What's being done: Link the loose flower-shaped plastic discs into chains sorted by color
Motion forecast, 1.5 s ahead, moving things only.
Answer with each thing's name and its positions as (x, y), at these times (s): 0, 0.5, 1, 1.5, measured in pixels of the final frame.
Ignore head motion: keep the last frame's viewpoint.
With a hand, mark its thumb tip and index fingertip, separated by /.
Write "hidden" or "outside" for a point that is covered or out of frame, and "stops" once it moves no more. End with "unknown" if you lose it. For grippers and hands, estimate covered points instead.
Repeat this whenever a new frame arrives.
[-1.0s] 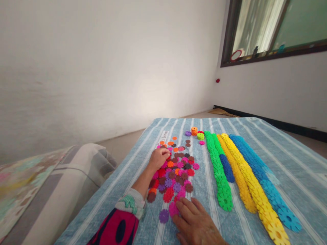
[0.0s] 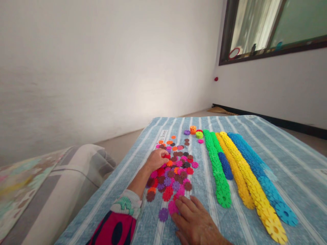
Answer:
left hand: (166, 159)/(169, 156) (168, 157)/(171, 157) (166, 150)/(168, 154) (190, 154)/(189, 161)

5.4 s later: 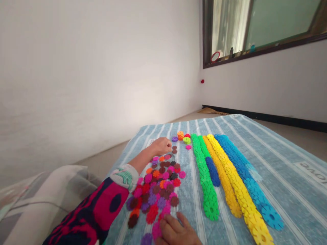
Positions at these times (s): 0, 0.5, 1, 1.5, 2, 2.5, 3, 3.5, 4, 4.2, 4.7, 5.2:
red flower disc: (176, 182) (176, 182) (176, 182) (176, 182) (176, 182) (176, 182) (174, 182) (178, 169) (178, 170) stops
left hand: (169, 150)/(170, 152) (153, 187)/(153, 186) (160, 187)/(161, 187) (171, 187)/(172, 186) (174, 179)/(175, 179) (174, 178)/(175, 179) (174, 182)/(173, 184) (176, 166)/(177, 170) (176, 166)/(175, 172) (176, 166)/(176, 171) (178, 173)/(177, 174) (177, 177)/(180, 175)

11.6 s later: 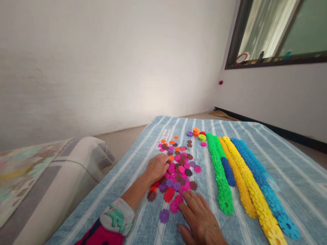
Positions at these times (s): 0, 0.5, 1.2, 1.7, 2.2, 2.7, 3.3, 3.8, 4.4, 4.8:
red flower discs (small bunch): (169, 195) (169, 195) (169, 195) (169, 195) (169, 195) (169, 195) (169, 195) (168, 199) (169, 198) (178, 186)
left hand: (167, 166)/(170, 166) (176, 176)/(177, 174) (175, 171)/(177, 172) (169, 161)/(171, 164) (164, 158)/(167, 159) stops
right hand: (182, 223)/(177, 206) (179, 225)/(179, 205) (177, 218)/(175, 197) (185, 191)/(181, 183) (184, 200)/(181, 192) (188, 198)/(181, 190) (186, 203)/(180, 197) (172, 199)/(168, 201) (170, 201)/(168, 197) (182, 184)/(181, 187)

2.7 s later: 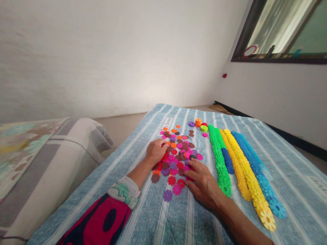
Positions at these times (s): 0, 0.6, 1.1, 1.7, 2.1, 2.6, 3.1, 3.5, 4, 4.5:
red flower discs (small bunch): (172, 180) (172, 180) (170, 181) (170, 180) (181, 170) (186, 163) (185, 162) (185, 160) (184, 159) (186, 156)
left hand: (165, 145)/(168, 145) (164, 144)/(167, 145) (164, 144)/(167, 145) (164, 145)/(167, 146) (165, 145)/(168, 146) (179, 157)/(180, 158) (181, 169)/(178, 167) (179, 156)/(177, 162) (188, 155)/(186, 162) (188, 154)/(187, 158)
right hand: (188, 181)/(182, 174) (186, 185)/(181, 180) (173, 181)/(170, 183) (171, 183)/(169, 180) (183, 169)/(183, 171) (188, 163)/(189, 164) (187, 162)/(187, 164) (186, 161)/(187, 163) (187, 160)/(185, 160) (186, 158)/(183, 158)

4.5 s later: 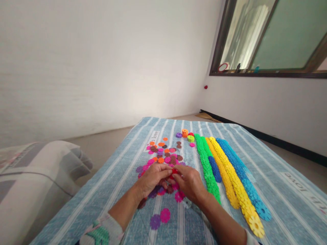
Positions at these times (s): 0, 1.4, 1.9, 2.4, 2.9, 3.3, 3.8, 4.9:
red flower discs (small bunch): (174, 173) (169, 170) (194, 130) (191, 131) (191, 134) stops
left hand: (176, 171)/(177, 175) (169, 166)/(168, 172) (147, 153)/(148, 158) (140, 152)/(141, 157) (142, 153)/(143, 158) (143, 154)/(144, 158) (145, 157)/(146, 158) (147, 158)/(148, 160)
right hand: (175, 174)/(172, 175) (169, 174)/(171, 174) (193, 132)/(195, 132) (190, 134)/(192, 133) (190, 131)/(191, 130) (182, 138)/(184, 138) (166, 171)/(168, 169) (166, 206)/(165, 201)

